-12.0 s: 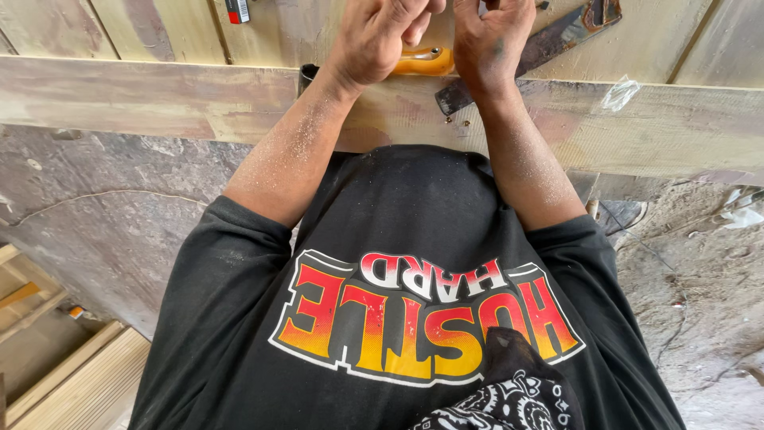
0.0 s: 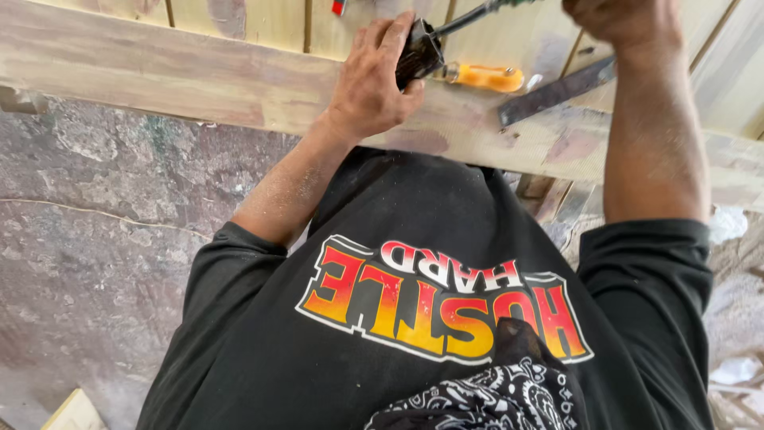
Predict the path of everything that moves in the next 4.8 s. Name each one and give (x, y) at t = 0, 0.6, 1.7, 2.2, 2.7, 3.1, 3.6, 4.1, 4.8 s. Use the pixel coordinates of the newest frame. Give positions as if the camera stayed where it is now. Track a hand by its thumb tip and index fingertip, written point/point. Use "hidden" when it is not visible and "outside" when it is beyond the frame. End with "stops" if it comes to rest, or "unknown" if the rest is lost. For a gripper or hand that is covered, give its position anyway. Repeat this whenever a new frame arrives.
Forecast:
green angle grinder: hidden (571, 25) (652, 23) (552, 2) (559, 4) (541, 23) (562, 60) (542, 59) (528, 75)
black plastic grinder rear cover: (417, 54) (498, 63) (620, 63) (510, 22) (527, 7) (486, 30) (532, 79) (521, 71) (498, 94)
left hand: (411, 80)/(402, 7) (496, 106)/(505, 24) (613, 101)/(627, 16) (503, 44)/outside (527, 16)/outside (484, 67)/(472, 3) (530, 116)/(519, 43) (504, 118)/(556, 20) (493, 127)/(523, 50)

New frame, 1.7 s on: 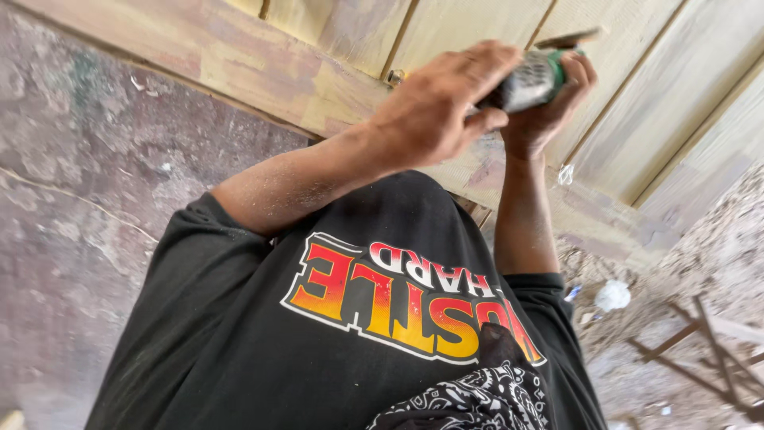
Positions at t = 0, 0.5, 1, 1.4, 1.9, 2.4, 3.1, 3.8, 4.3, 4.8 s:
green angle grinder: (543, 74) (478, 44) (480, 43) (467, 57) (478, 91) (462, 84) (449, 95) (478, 74) (559, 69) (521, 72)
black plastic grinder rear cover: (511, 88) (440, 46) (451, 30) (417, 42) (448, 93) (437, 79) (417, 97) (464, 60) (612, 83) (567, 84)
left hand: (505, 122)/(517, 47) (431, 61)/(421, 15) (447, 31)/outside (409, 70)/(411, 19) (440, 122)/(441, 59) (418, 118)/(471, 46) (410, 126)/(444, 67) (458, 101)/(492, 14) outside unknown
right hand: (511, 63)/(560, 59) (472, 51)/(484, 27) (455, 52)/(468, 23) (470, 69)/(482, 42) (464, 99)/(485, 63) (452, 88)/(468, 66) (450, 92)/(460, 74) (443, 88)/(474, 44) (543, 71)/(616, 47) (514, 80)/(568, 52)

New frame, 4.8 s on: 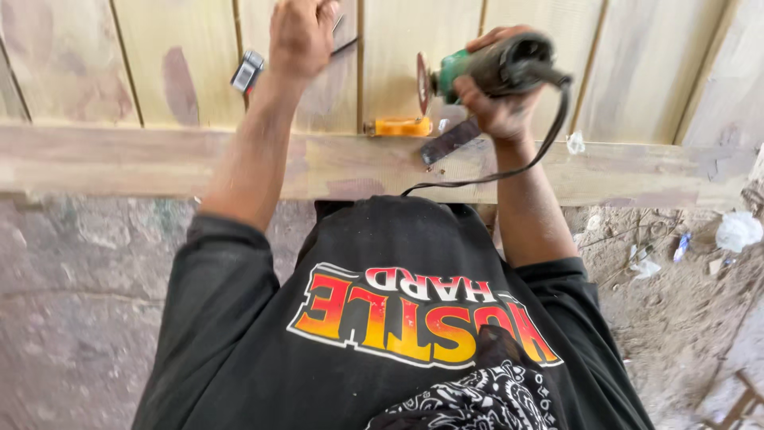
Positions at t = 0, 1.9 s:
green angle grinder: (468, 72) (413, 62)
black plastic grinder rear cover: (516, 63) (409, 75)
right hand: (465, 81)/(502, 37) (440, 52)/(416, 52)

